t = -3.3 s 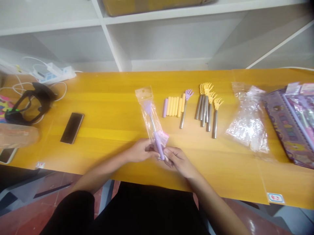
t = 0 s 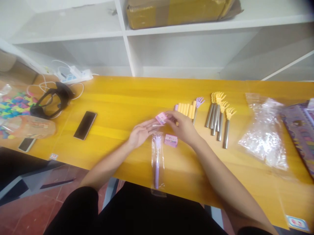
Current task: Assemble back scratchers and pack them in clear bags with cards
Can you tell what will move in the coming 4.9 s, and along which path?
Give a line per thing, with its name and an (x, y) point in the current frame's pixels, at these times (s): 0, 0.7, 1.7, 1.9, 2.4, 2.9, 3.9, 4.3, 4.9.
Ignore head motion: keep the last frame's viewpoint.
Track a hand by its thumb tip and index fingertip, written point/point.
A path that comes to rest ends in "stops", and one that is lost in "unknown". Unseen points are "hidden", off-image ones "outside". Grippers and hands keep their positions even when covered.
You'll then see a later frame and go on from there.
purple back scratcher in clear bag: (158, 157) (159, 159) (158, 159) (159, 159) (158, 159) (158, 160) (160, 159) (160, 159) (232, 144)
pink header card: (161, 118) (159, 129) (160, 130) (160, 130) (160, 130) (161, 129) (163, 131) (164, 131) (296, 122)
left hand: (148, 128)/(157, 120) (149, 129)/(157, 120) (160, 134)/(163, 130) (160, 135)/(163, 131) (160, 133)/(162, 131) (160, 133)/(159, 131) (158, 133)/(160, 125) stops
right hand: (166, 120)/(162, 115) (167, 126)/(160, 125) (166, 134)/(163, 132) (167, 135)/(162, 133) (165, 138)/(161, 137) (159, 132)/(161, 129) (169, 137)/(168, 134) (158, 163)/(160, 164) (216, 153)/(211, 153)

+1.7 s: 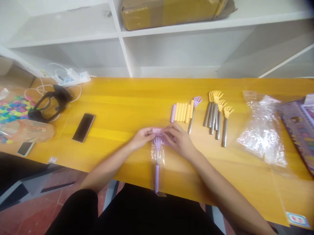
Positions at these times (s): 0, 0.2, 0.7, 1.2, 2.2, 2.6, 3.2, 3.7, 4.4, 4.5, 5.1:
purple back scratcher in clear bag: (158, 160) (158, 160) (158, 160) (157, 160) (159, 160) (159, 159) (230, 143) hidden hidden hidden hidden
pink header card: (158, 131) (158, 132) (157, 131) (159, 131) (161, 132) (160, 133) (278, 122) hidden hidden hidden hidden
right hand: (165, 134)/(161, 133) (165, 135)/(160, 133) (164, 138)/(160, 138) (158, 133)/(160, 129) (168, 137)/(167, 134) (158, 164)/(160, 164) (215, 153)/(210, 152) unknown

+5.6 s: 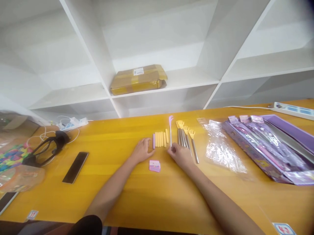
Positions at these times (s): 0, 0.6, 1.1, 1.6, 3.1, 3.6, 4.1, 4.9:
purple claw with telescopic metal shaft: (171, 133) (179, 128) (174, 129) (178, 149) (173, 149) (170, 151) (165, 154) (161, 156)
purple handle grip: (154, 141) (151, 137) (142, 148) (151, 153) (150, 152) (149, 152) (150, 156) (151, 156)
left hand: (155, 149)/(151, 140) (149, 142)/(149, 138) (142, 151)/(141, 153) (150, 153)/(152, 151) (148, 152)/(150, 149) (148, 153)/(150, 150) (149, 157)/(152, 152) (151, 157)/(152, 154)
right hand: (170, 147)/(173, 152) (173, 143)/(177, 148) (170, 141)/(172, 145) (167, 146)/(164, 150) (181, 140)/(170, 141) (182, 138)/(182, 141) (173, 144)/(173, 145) (167, 148)/(166, 150)

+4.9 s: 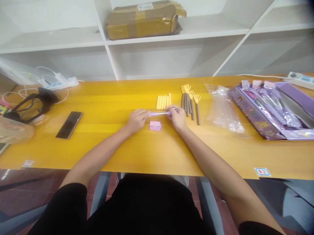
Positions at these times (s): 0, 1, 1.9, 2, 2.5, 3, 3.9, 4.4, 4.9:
purple claw with telescopic metal shaft: (162, 114) (163, 112) (164, 112) (163, 112) (158, 110) (162, 109) (181, 131) (158, 111) (155, 118)
purple handle grip: (151, 114) (151, 113) (152, 113) (152, 113) (148, 110) (130, 116) (85, 130) hidden hidden
left hand: (151, 116)/(152, 114) (151, 114)/(152, 112) (151, 114)/(152, 113) (151, 115)/(152, 113) (150, 111)/(149, 110) (110, 113)/(120, 112) (85, 131)/(91, 127) (143, 115)/(144, 114) (145, 121)/(145, 118)
right hand: (168, 107)/(167, 111) (176, 100)/(169, 106) (173, 101)/(170, 108) (170, 104)/(172, 112) (166, 110)/(165, 110) (210, 110)/(195, 106) (270, 129)/(272, 129) unknown

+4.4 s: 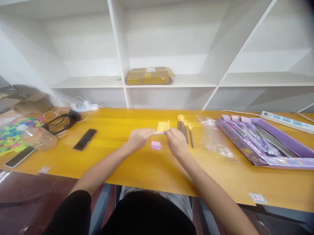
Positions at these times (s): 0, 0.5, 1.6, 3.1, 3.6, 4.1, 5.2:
purple claw with telescopic metal shaft: (159, 133) (157, 140) (164, 138) (178, 157) (160, 165) (159, 165) (179, 172)
purple handle grip: hidden hidden (104, 133) (117, 155) (148, 163) (147, 163) (102, 158)
left hand: (148, 135)/(149, 135) (149, 141)/(149, 139) (108, 134)/(111, 133) (117, 158)/(121, 156) (146, 164)/(148, 163) (147, 164)/(149, 163) (100, 157)/(104, 157)

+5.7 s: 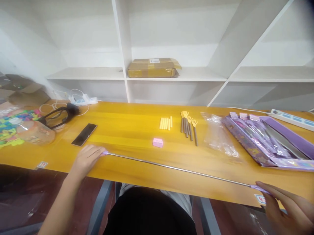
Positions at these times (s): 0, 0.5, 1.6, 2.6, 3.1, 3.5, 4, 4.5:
purple claw with telescopic metal shaft: (180, 170) (184, 165) (159, 158) (144, 146) (145, 147) (143, 147) (138, 138) (140, 139)
purple handle grip: (104, 153) (111, 153) (150, 159) (133, 152) (134, 152) (133, 152) (132, 147) (134, 147)
empty clear plastic bag: hidden hidden hidden hidden hidden hidden (235, 114) (291, 119)
left hand: (103, 153)/(106, 153) (109, 154)/(112, 153) (150, 160)/(151, 159) (136, 152)/(136, 150) (136, 153)/(137, 152) (136, 152)/(137, 151) (133, 148)/(136, 143) (135, 149)/(139, 149)

